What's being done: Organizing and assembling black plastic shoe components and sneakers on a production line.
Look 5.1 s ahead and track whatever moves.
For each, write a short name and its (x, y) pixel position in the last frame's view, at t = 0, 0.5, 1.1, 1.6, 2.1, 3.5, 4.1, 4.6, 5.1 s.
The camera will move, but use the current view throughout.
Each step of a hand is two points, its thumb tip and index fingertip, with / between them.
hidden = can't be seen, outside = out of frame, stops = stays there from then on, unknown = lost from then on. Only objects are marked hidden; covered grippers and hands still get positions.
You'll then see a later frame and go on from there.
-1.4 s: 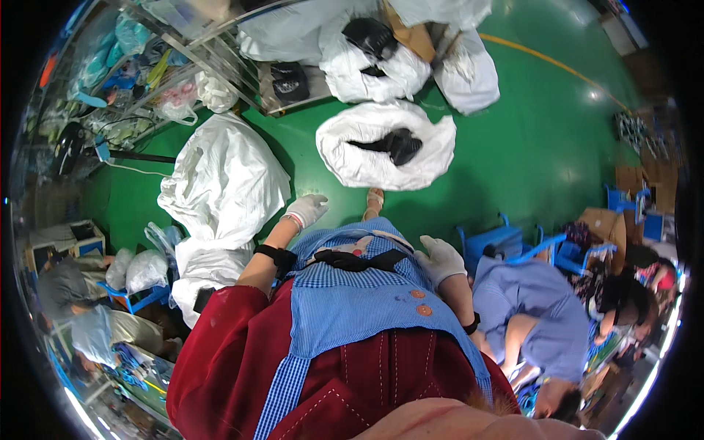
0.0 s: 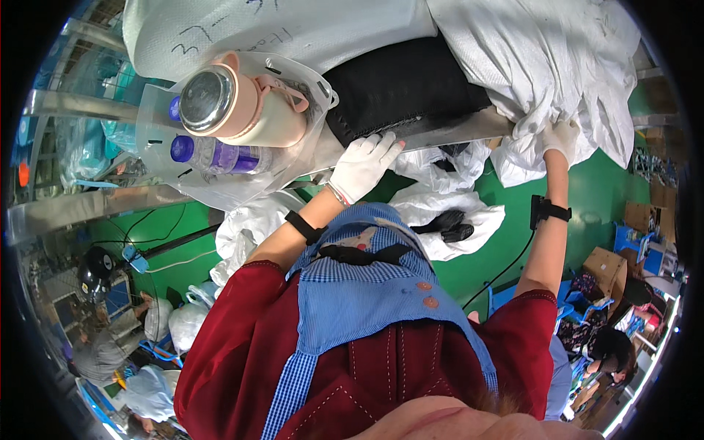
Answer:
empty white woven sack: (544, 60) (553, 74) (614, 80) (607, 48) (586, 5) (477, 141) (380, 289) (385, 271) (405, 233)
left hand: (385, 163)/(401, 143) (374, 173)/(385, 164) (578, 119)/(600, 109) (569, 47)/(574, 34) unknown
right hand: (545, 115)/(561, 119) (553, 137)/(572, 130) (587, 110)/(585, 110) (624, 100)/(624, 81) unknown

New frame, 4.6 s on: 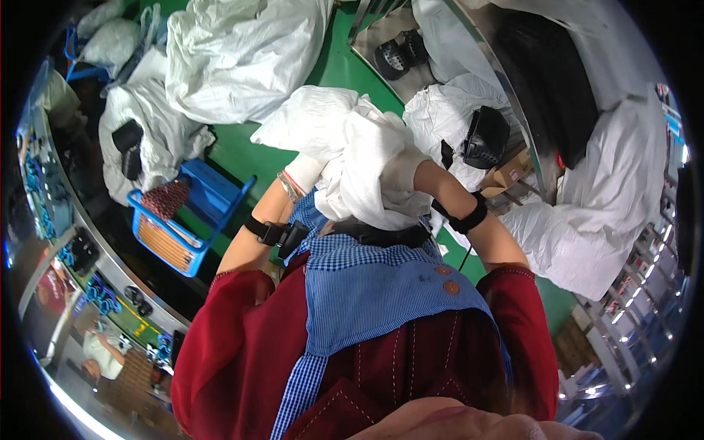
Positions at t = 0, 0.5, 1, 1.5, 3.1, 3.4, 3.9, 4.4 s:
empty white woven sack: (354, 148) (397, 147) (433, 144) (423, 95) hidden hidden hidden hidden
large white woven sack of black inserts: (594, 209) (594, 209) (594, 209) (594, 209) (594, 209) (594, 209) (613, 241) (622, 211)
left hand: (340, 147)/(347, 134) (356, 128)/(351, 112) (393, 145)/(370, 106) (439, 124)/(426, 92) (443, 103)/(435, 109) (573, 225)/(594, 222) (663, 247)/(665, 240) unknown
right hand: (362, 188)/(360, 138) (404, 156)/(409, 131) (444, 195)/(450, 169) (430, 121)/(437, 104) (501, 222)/(499, 210) (585, 276)/(600, 274) (634, 302)/(633, 305) (638, 257)/(638, 249)

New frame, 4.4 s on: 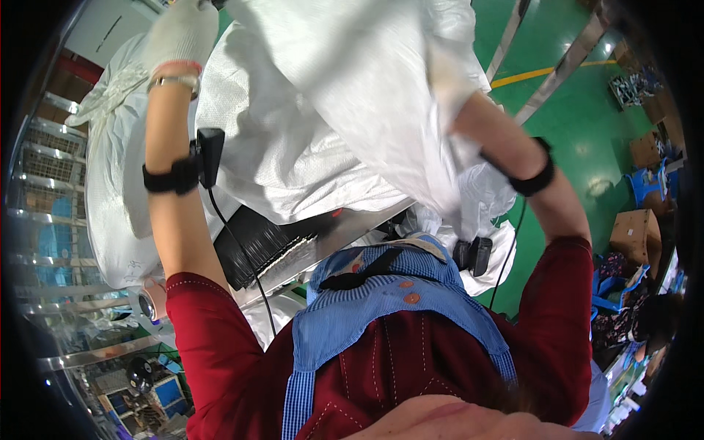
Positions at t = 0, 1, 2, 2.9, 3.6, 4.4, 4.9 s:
large white woven sack of black inserts: (347, 115) (328, 149) (335, 146) stops
stack of black perforated shoe inserts: hidden hidden hidden (400, 13) (393, 44) (432, 70) (509, 107)
left hand: (187, 18)/(189, 18) (182, 66)/(180, 30) outside/(393, 5) outside (413, 6)/(407, 7) (450, 64)/(430, 59) (451, 63)/(438, 62)
right hand: (378, 76)/(377, 62) outside (420, 19)/(426, 16) (456, 33)/(449, 19) (415, 16)/outside (468, 61)/(448, 62) (541, 120)/(520, 96)

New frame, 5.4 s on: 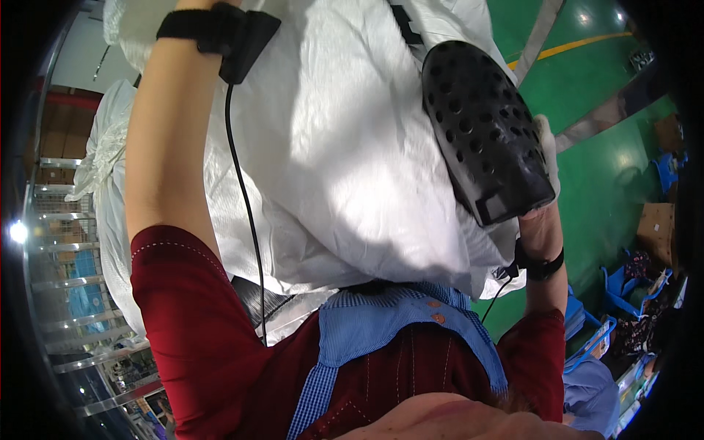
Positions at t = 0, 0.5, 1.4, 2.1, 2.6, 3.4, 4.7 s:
large white woven sack of black inserts: (341, 154) (352, 162) (328, 205) (341, 242) (341, 242) (341, 242) hidden
stack of black perforated shoe inserts: (484, 132) (492, 148) (455, 138) (509, 119) (525, 139) (538, 318) outside
stack of black perforated shoe inserts: hidden hidden (366, 148) (434, 173) (441, 190) (457, 371) outside
left hand: outside (415, 27)/(408, 19) (356, 96)/(340, 101) (433, 149)/(442, 91) (490, 65)/(518, 59) (534, 334)/(537, 330) outside
right hand: (541, 120)/(495, 103) (538, 153)/(509, 135) (501, 142)/(475, 107) (549, 130)/(513, 106) (555, 152)/(526, 114) (485, 363)/(540, 303) outside

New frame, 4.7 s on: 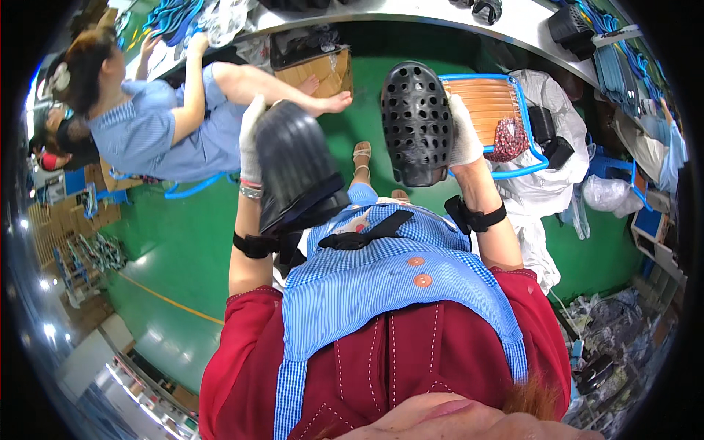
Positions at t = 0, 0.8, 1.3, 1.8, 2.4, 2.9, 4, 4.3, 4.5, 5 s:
stack of black perforated shoe inserts: (417, 123) (476, 49) (448, 10) outside (502, 12) (505, 4) outside (522, 0) outside outside
stack of black perforated shoe inserts: (297, 165) (413, 15) (441, 3) outside (503, 11) (502, 1) (535, 4) (535, 6) (535, 4) outside
left hand: (253, 98)/(298, 105) outside outside outside outside/(497, 1) outside outside outside outside outside
right hand: (449, 95)/(424, 86) (505, 48)/(480, 42) (476, 18)/(457, 15) (510, 7)/(491, 1) (519, 18)/(509, 18) (517, 23)/(509, 28) (541, 8)/(547, 7) (539, 6)/(541, 9) (539, 2)/(538, 8) (525, 0)/outside

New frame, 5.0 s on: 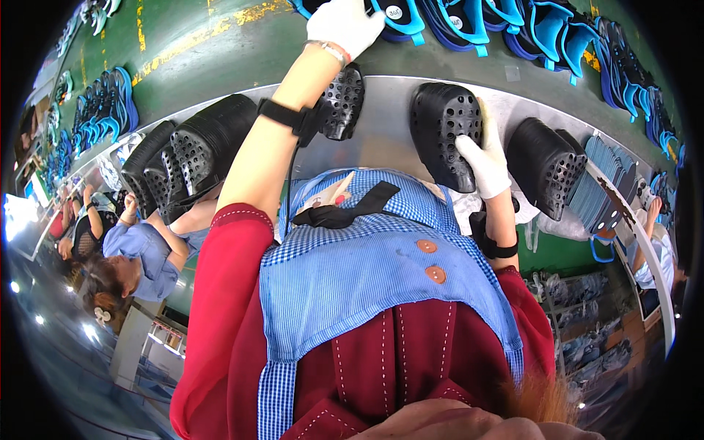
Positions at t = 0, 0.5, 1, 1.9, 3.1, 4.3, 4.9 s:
stack of black perforated shoe inserts: (438, 130) (433, 127) (436, 119) (444, 115) (419, 115) (329, 101) (346, 99)
stack of black perforated shoe inserts: (453, 137) (458, 132) (473, 124) (482, 128) (497, 124) (464, 127) (455, 125)
left hand: (382, 12)/outside (361, 102)/(364, 74) (410, 109)/(415, 101) (433, 99)/(442, 96) (408, 100)/(432, 81) (294, 93)/(320, 75) (328, 90)/(323, 68)
right hand: (458, 141)/(478, 101) (467, 175)/(510, 135) (489, 155)/(504, 118) (519, 155)/(499, 129) (524, 164)/(508, 138) (510, 165)/(489, 139) (500, 161)/(482, 139)

